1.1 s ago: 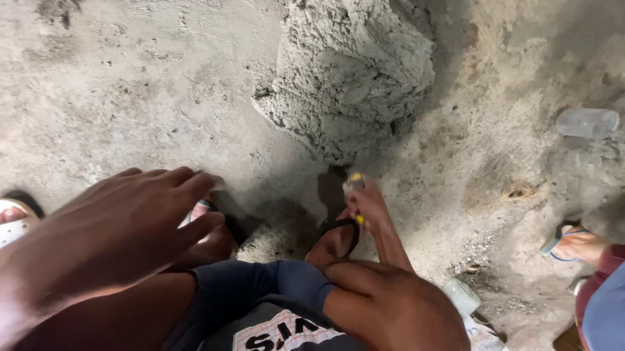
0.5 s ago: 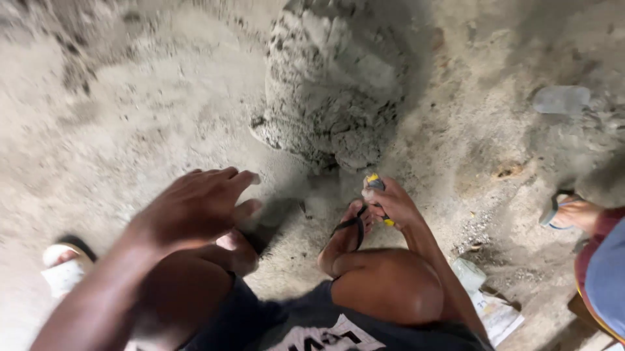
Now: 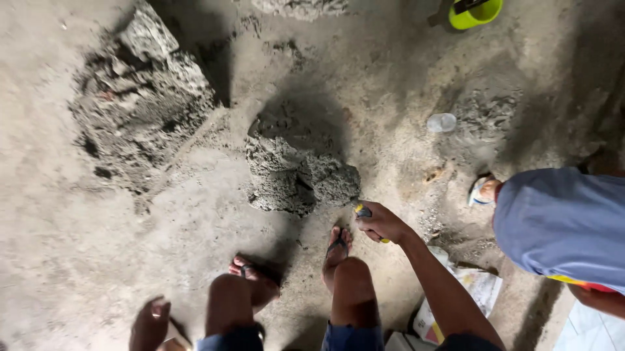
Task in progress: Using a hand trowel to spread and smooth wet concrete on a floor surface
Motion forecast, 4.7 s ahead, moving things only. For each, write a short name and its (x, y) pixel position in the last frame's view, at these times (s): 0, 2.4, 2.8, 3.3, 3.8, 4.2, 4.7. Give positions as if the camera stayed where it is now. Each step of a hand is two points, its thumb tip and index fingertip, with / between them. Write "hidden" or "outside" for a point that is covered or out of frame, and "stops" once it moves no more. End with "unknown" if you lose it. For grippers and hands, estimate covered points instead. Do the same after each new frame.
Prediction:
hand trowel with yellow and black handle: (358, 206) outside outside outside outside outside outside
right hand: (357, 224)/(363, 221) outside outside outside outside outside outside

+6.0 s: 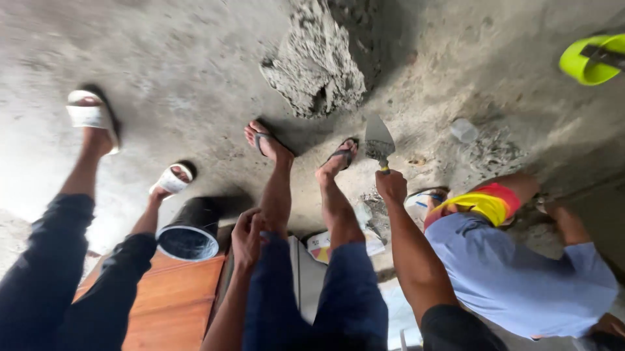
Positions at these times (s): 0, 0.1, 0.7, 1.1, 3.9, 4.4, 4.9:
hand trowel with yellow and black handle: (380, 148) (375, 143) (363, 107) (379, 147) outside outside outside
left hand: (258, 215)/(262, 213) (275, 196)/(280, 195) (304, 196)/(308, 197) (295, 237)/(298, 232) unknown
right hand: (380, 173)/(384, 176) (376, 163)/(379, 167) (358, 116)/(359, 121) (373, 157)/(376, 163) outside outside outside

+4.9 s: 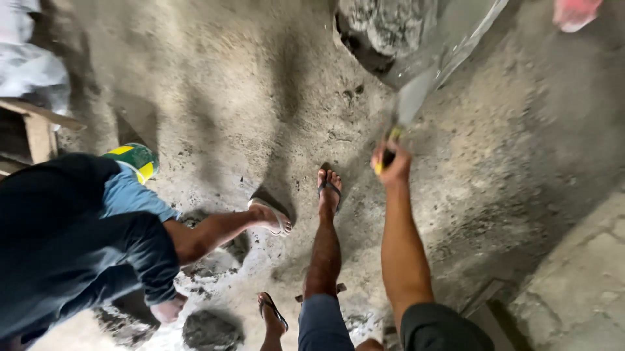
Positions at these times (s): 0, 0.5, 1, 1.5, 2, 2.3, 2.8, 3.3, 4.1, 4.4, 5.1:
hand trowel with yellow and black handle: (403, 117) outside outside outside outside outside outside outside outside outside outside
right hand: (389, 142)/(385, 148) outside outside outside outside outside outside outside outside outside outside

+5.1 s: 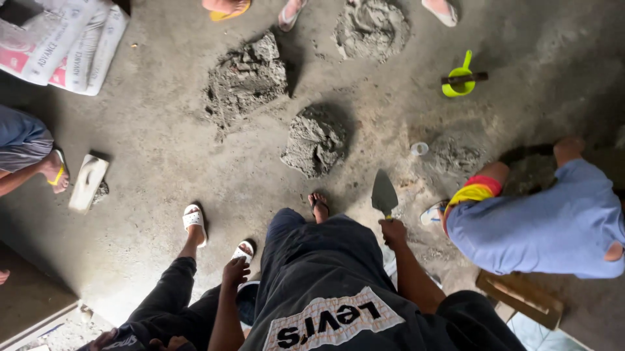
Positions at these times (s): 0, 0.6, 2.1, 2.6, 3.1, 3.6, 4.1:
hand trowel with yellow and black handle: (385, 200) (373, 190) (338, 153) (402, 109) (501, 21) outside outside
left hand: (245, 257)/(248, 259) (217, 230)/(221, 223) (242, 208)/(243, 211) unknown
right hand: (380, 220)/(382, 226) (366, 214)/(367, 225) (334, 155)/(340, 161) (400, 123)/(400, 131) (496, 33)/(492, 42) outside outside

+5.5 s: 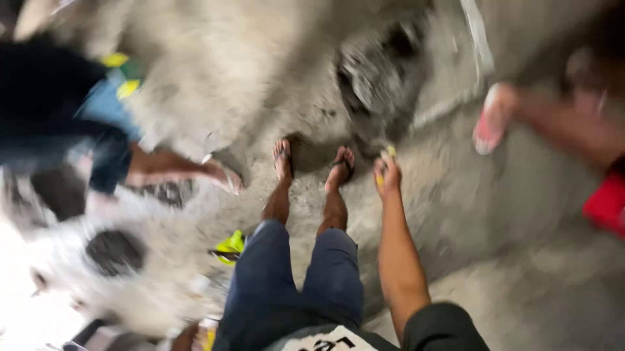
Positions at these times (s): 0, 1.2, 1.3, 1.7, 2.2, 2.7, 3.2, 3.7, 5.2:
hand trowel with yellow and black handle: (387, 148) outside outside outside outside outside outside outside outside
left hand: (206, 335)/(215, 337) outside outside outside outside outside outside outside outside
right hand: (385, 154)/(387, 158) outside outside outside outside outside outside outside outside

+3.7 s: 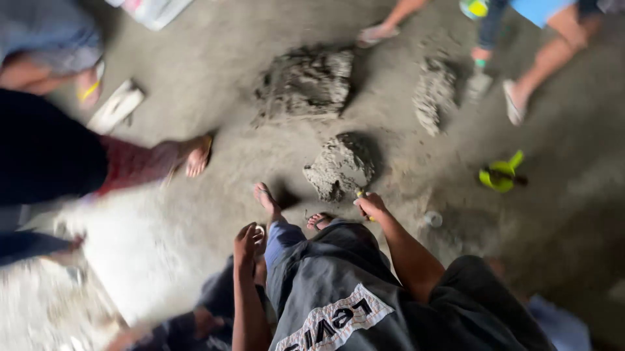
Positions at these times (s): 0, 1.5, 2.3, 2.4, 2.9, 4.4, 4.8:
hand trowel with yellow and black handle: (357, 190) (303, 217) (312, 200) (314, 197) (330, 189) (324, 203) (340, 194)
left hand: (254, 225)/(255, 224) (304, 173)/(304, 173) (348, 171)/(349, 173) (349, 168)/(351, 169) (343, 156)/(346, 155) (327, 172)/(328, 172) (328, 164)/(328, 163)
right hand: (358, 203)/(360, 208) (292, 214)/(288, 216) (304, 197)/(303, 197) (306, 194)/(305, 195) (328, 188)/(324, 187) (329, 196)/(324, 196) (328, 193)/(326, 198)

